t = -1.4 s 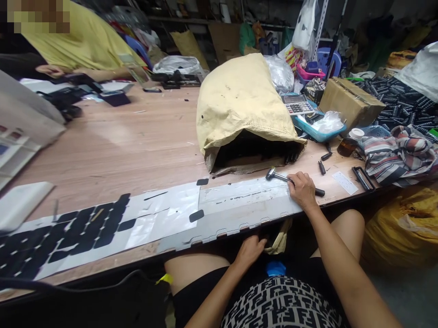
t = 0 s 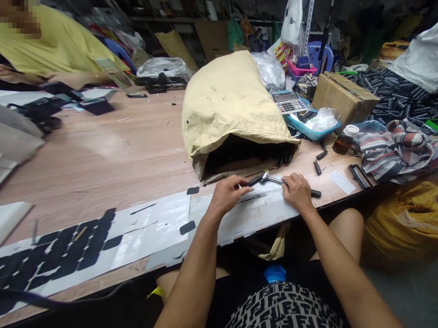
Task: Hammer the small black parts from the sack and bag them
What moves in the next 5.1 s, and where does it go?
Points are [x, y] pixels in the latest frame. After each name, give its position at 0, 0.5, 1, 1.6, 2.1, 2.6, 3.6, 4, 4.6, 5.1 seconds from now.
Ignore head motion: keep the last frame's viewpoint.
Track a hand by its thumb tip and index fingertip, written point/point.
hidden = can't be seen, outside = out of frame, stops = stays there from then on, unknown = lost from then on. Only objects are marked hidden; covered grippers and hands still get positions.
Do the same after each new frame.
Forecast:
small hammer with black grip: [289, 185] [290, 184] [285, 198] [282, 191] [287, 182] [288, 183] [287, 183] [287, 183] [288, 183] [286, 200]
small black part: [253, 181] [255, 197] [256, 196] [255, 195] [249, 196] [265, 249] hidden hidden hidden hidden
small black part: hidden hidden hidden hidden hidden hidden hidden [235, 167] [254, 198] [254, 198]
left hand: [253, 186]/[250, 184] [256, 199]/[256, 194] [255, 197]/[257, 193] [255, 198]/[256, 193] [248, 198]/[250, 193] [265, 252]/[265, 249] [241, 152]/[237, 144] [238, 169]/[236, 165] [256, 200]/[256, 196] [255, 200]/[256, 197]
right hand: [285, 184]/[283, 180] [285, 183]/[282, 180] [287, 198]/[280, 194] [281, 191]/[275, 188] [283, 181]/[280, 178] [284, 182]/[281, 179] [283, 183]/[280, 179] [282, 183]/[280, 179] [283, 182]/[280, 180] [286, 199]/[280, 196]

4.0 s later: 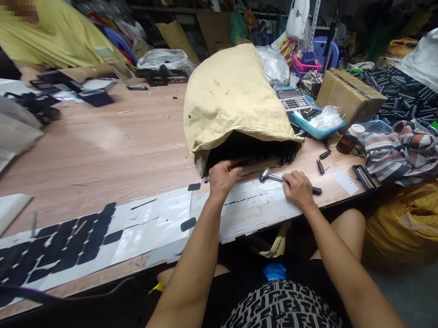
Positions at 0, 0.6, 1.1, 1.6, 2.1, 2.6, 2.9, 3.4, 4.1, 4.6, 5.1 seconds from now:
small hammer with black grip: [289, 182] [291, 183] [289, 200] [284, 199] [289, 182] [290, 183] [290, 182] [289, 182] [289, 183] [290, 182] [291, 196]
small black part: [237, 165] [256, 197] [256, 197] [253, 196] [255, 195] [274, 247] [267, 241] hidden hidden hidden hidden
small black part: hidden hidden hidden hidden hidden hidden hidden hidden [242, 165] [258, 196] [258, 195]
left hand: [241, 167]/[239, 163] [258, 198]/[258, 195] [258, 199]/[258, 196] [258, 199]/[258, 197] [253, 192]/[252, 201] [266, 243]/[272, 241] [265, 241]/[266, 248] [280, 248]/[282, 247] [248, 170]/[246, 167] [260, 199]/[259, 194] [258, 197]/[259, 192]
right hand: [285, 182]/[283, 178] [285, 182]/[283, 179] [289, 199]/[283, 196] [281, 197]/[277, 194] [284, 181]/[282, 178] [285, 182]/[282, 179] [285, 182]/[282, 179] [285, 182]/[282, 178] [285, 182]/[282, 180] [285, 182]/[283, 179] [290, 197]/[284, 195]

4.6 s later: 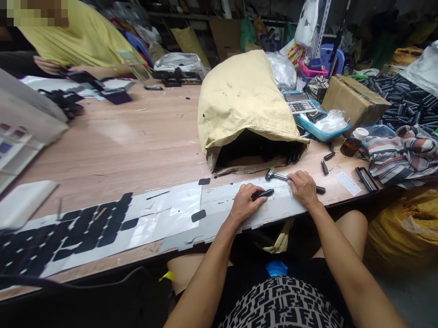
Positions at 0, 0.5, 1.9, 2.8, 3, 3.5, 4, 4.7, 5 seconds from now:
small hammer with black grip: [294, 181] [296, 194] [292, 179] [292, 180] [292, 180] [292, 181] [292, 181] [294, 193] [294, 195]
left hand: [265, 196]/[265, 190] [263, 194]/[265, 189] [257, 196]/[261, 198] [273, 229]/[270, 236] [263, 171]/[263, 173] [261, 156]/[259, 159] [266, 194]/[266, 188] stops
right hand: [290, 180]/[287, 177] [294, 194]/[289, 192] [288, 179]/[286, 176] [289, 180]/[285, 176] [288, 180]/[285, 176] [288, 180]/[286, 177] [289, 180]/[286, 176] [294, 194]/[288, 191] [293, 196]/[287, 193]

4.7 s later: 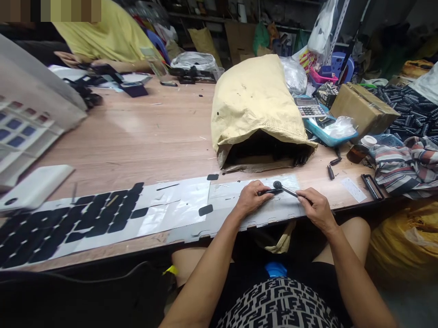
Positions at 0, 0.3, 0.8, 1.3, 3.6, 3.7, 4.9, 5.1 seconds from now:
small hammer with black grip: [299, 196] [299, 198] [298, 186] [297, 182] stops
cream woven sack with rolled rim: [275, 241] [275, 241] [275, 241] [275, 241] [277, 239] [277, 245] [270, 244] [267, 249]
left hand: [271, 194]/[272, 191] [271, 194]/[273, 190] [270, 195]/[271, 190] [266, 193]/[269, 192] [252, 243]/[248, 245] [252, 246]/[249, 246] [239, 238]/[240, 239] [236, 244]/[236, 246]
right hand: [300, 197]/[294, 194] [298, 199]/[292, 196] [297, 185]/[292, 182] [294, 181]/[291, 178] [298, 223]/[296, 223] [299, 229]/[299, 228] [291, 237]/[296, 233] [292, 241]/[301, 231]

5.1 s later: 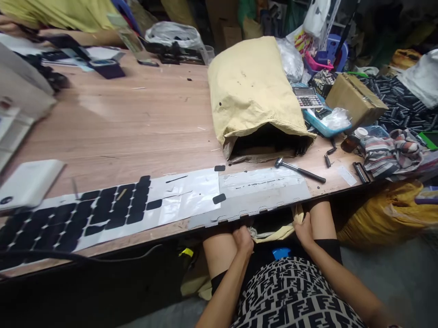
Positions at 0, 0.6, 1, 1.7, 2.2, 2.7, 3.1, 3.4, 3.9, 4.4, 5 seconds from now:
small hammer with black grip: [300, 170] [300, 170] [300, 170] [300, 170] [298, 169] [301, 170] [304, 169] [298, 184] [296, 186] [297, 185] [304, 170]
cream woven sack with rolled rim: [274, 228] [280, 231] [283, 224] stops
left hand: [246, 225]/[247, 227] [255, 221]/[254, 226] [246, 219]/[247, 225] [251, 198]/[251, 203] [244, 143]/[238, 147] [276, 176]/[276, 173] stops
right hand: [294, 221]/[302, 212] [297, 215]/[301, 219] [311, 213]/[317, 224] [316, 185]/[315, 184] [307, 174]/[309, 169] [307, 174]/[306, 169] [313, 175]/[310, 170] [306, 194]/[302, 189] [303, 196]/[298, 188] [303, 195]/[299, 187] [309, 178]/[308, 172]

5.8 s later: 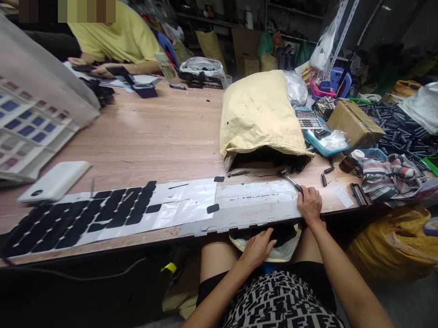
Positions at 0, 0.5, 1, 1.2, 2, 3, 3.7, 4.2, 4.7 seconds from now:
small hammer with black grip: [298, 187] [297, 186] [296, 187] [297, 187] [293, 200] [299, 187] stops
small black part: hidden hidden [270, 180] [272, 190] [272, 188] [272, 188] [274, 239] hidden hidden
left hand: [274, 243]/[277, 234] [248, 166]/[249, 162] [266, 182]/[267, 179] [270, 193]/[271, 189] [268, 191]/[271, 187] [269, 191]/[270, 187] [272, 242]/[274, 241] [272, 169]/[269, 172] [268, 157]/[265, 162]
right hand: [301, 194]/[301, 187] [301, 194]/[301, 187] [301, 194]/[301, 187] [301, 194]/[301, 187] [298, 209]/[294, 203] [303, 194]/[304, 189] stops

